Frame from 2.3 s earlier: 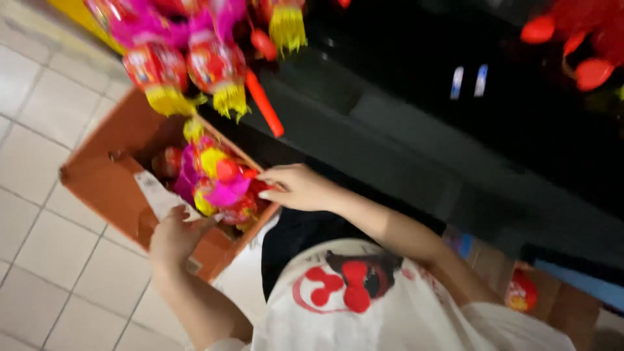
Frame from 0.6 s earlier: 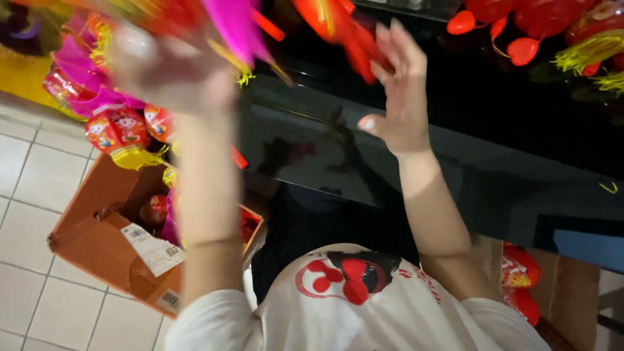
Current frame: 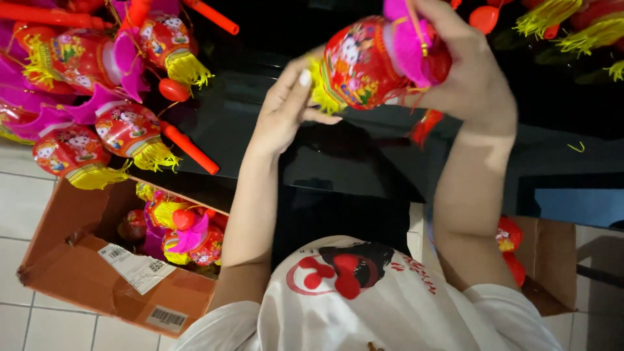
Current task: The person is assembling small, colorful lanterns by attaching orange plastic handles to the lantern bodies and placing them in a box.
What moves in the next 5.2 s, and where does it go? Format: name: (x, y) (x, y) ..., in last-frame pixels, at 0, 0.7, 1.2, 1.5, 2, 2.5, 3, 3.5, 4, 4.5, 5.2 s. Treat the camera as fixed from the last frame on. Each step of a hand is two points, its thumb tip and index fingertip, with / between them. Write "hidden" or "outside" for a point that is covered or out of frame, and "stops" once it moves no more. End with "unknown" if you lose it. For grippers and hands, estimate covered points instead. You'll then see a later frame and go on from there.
red toy lantern with pink roof and yellow tassel: (375, 59) (380, 69) (361, 70) (362, 78) (360, 69) (365, 72) (315, 49) (280, 56) (258, 68) stops
orange plastic handle tube: hidden (377, 122) (377, 122) (377, 122) (377, 122) (377, 122) (397, 116) (375, 77) (379, 80) (369, 72) (369, 67)
left hand: (307, 80)/(318, 53) (360, 125)/(347, 79) (334, 46)/(327, 66) (311, 48)/(320, 57) (315, 34)/(311, 44) (320, 135)/(322, 31) (315, 93)/(306, 42) (302, 78)/(254, 64) (365, 55)/(364, 47) (347, 50)/(351, 46) (336, 48)/(343, 39)
right hand: (393, 102)/outside (392, 103)/(386, 12) (360, 113)/(359, 37) (362, 124)/(363, 49) (368, 110)/(365, 41) (390, 118)/(369, 37) (374, 93)/(371, 37) (376, 78)/(367, 59) (380, 78)/(373, 68) (364, 85)/(372, 77) (376, 79)/(378, 62)

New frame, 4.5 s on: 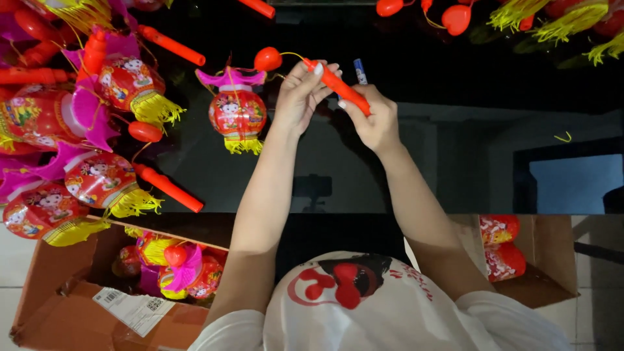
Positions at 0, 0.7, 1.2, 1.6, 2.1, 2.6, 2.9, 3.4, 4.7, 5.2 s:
orange plastic handle tube: (345, 92) (345, 88) (342, 85) (341, 85) (338, 86) (334, 81) (301, 83) (313, 91) stops
blue and white AA battery: (339, 92) (339, 92) (339, 92) (339, 92) (339, 92) (339, 87) (338, 84) (348, 70) hidden hidden
blue and white AA battery: (360, 71) (360, 71) (360, 71) (360, 71) (360, 71) (360, 71) (360, 71) hidden (350, 61) (342, 75)
left hand: (320, 69)/(325, 64) (309, 69)/(316, 58) (305, 67)/(313, 55) (305, 67)/(313, 56) (304, 66)/(310, 55) (323, 77)/(309, 72) (297, 65)/(289, 67) (306, 68)/(303, 80) (314, 72)/(309, 82) (311, 70)/(309, 82)
right hand: (343, 102)/(350, 93) (354, 96)/(354, 78) (352, 96)/(353, 84) (353, 97)/(353, 83) (352, 98)/(352, 81) (341, 96)/(348, 77) (341, 91)/(343, 76) (352, 82)/(353, 70) (351, 63)/(348, 40) (341, 78)/(336, 70)

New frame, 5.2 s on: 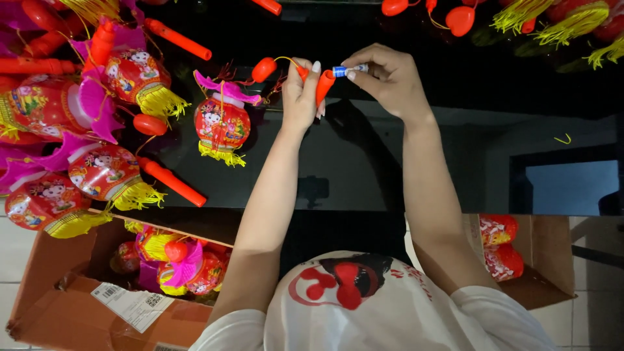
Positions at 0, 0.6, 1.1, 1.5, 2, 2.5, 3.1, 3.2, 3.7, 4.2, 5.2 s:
orange plastic handle tube: (323, 89) (322, 82) (350, 89) (332, 87) (342, 85) (343, 85) (337, 84) (344, 99) (339, 86) (344, 86) (349, 98)
blue and white AA battery: (349, 70) (326, 65) hidden hidden hidden hidden hidden hidden hidden hidden hidden
left hand: (317, 65)/(315, 78) (308, 61)/(312, 74) (284, 59)/(300, 62) (306, 54)/(319, 50) (320, 61)/(319, 50) (320, 62)/(325, 49) (320, 68)/(322, 45) (321, 68)/(323, 45) (325, 69)/(325, 49) (327, 68)/(327, 50) (328, 75)/(329, 48)
right hand: (347, 74)/(343, 65) (325, 95)/(326, 60) (356, 76)/(344, 67) (336, 89)/(326, 73) (337, 88)/(343, 68) (338, 88)/(342, 68) (341, 86)/(336, 80) (344, 81)/(331, 86) (336, 90)/(340, 90) (335, 90)/(336, 76) (347, 85)/(341, 89)

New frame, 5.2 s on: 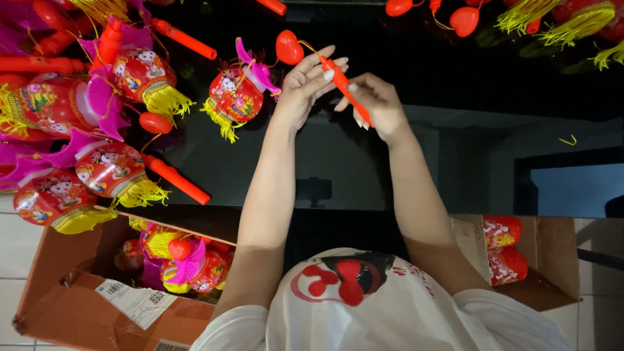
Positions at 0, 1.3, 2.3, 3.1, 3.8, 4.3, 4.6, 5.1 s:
red toy lantern with pink roof and yellow tassel: (237, 94) (237, 94) (237, 94) (237, 94) (314, 69) (322, 65) (329, 69) (349, 62)
orange plastic handle tube: (352, 98) (346, 94) (349, 87) (367, 93) (371, 93) (369, 93) (372, 76) (377, 83)
left hand: (331, 75)/(333, 49) (328, 72)/(331, 53) (335, 75)/(333, 54) (328, 100)/(324, 78) (300, 67)/(301, 47) (312, 83)/(298, 47) (316, 80)/(302, 51) (306, 68)/(305, 51)
right hand: (351, 85)/(344, 89) (343, 84)/(341, 76) (339, 88)/(341, 79) (363, 73)/(355, 79) (373, 75)/(356, 86) (372, 82)/(357, 84) (344, 91)/(364, 55) (351, 85)/(373, 50)

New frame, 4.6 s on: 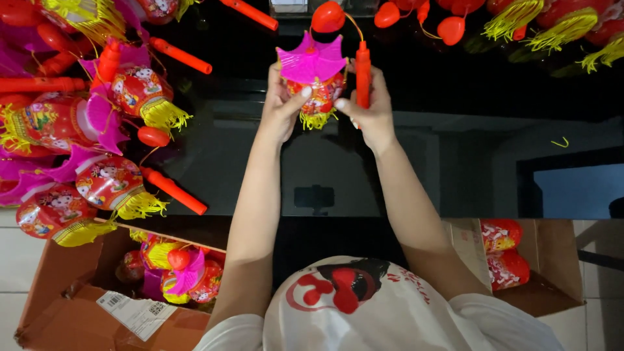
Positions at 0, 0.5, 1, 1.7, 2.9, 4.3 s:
red toy lantern with pink roof and yellow tassel: (314, 83) (334, 76) (310, 80) (310, 81) (318, 91) (317, 93)
left hand: (309, 91)/(295, 65) (299, 80)/(298, 64) (317, 96)/(309, 64) (317, 101)/(307, 69) (286, 72)/(286, 70) (299, 80)/(298, 76)
right hand: (337, 101)/(355, 66) (343, 95)/(363, 61) (369, 73)/(346, 80) (372, 74)/(353, 82) (336, 104)/(346, 60) (334, 103)/(340, 65)

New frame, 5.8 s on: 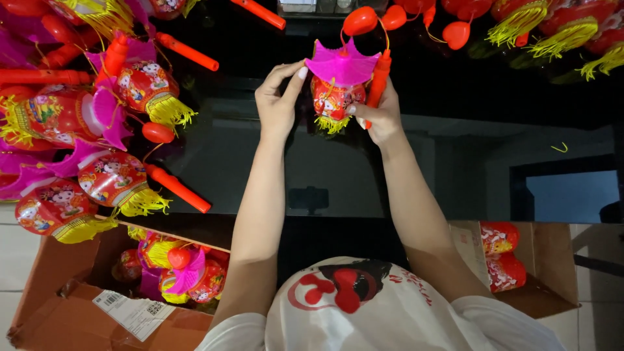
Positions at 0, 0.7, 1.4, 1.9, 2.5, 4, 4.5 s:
red toy lantern with pink roof and yellow tassel: (338, 90) (322, 77) (323, 78) (326, 81) stops
left hand: (304, 73)/(304, 63) (325, 95)/(311, 60) (327, 99)/(310, 59) (330, 102)/(316, 62) (331, 103)/(319, 64) stops
right hand: (349, 107)/(363, 62) (389, 71)/(361, 60) (371, 82)/(362, 82) (371, 82)/(367, 87) (372, 83)/(362, 87) (370, 86)/(363, 86) (373, 86)/(362, 78)

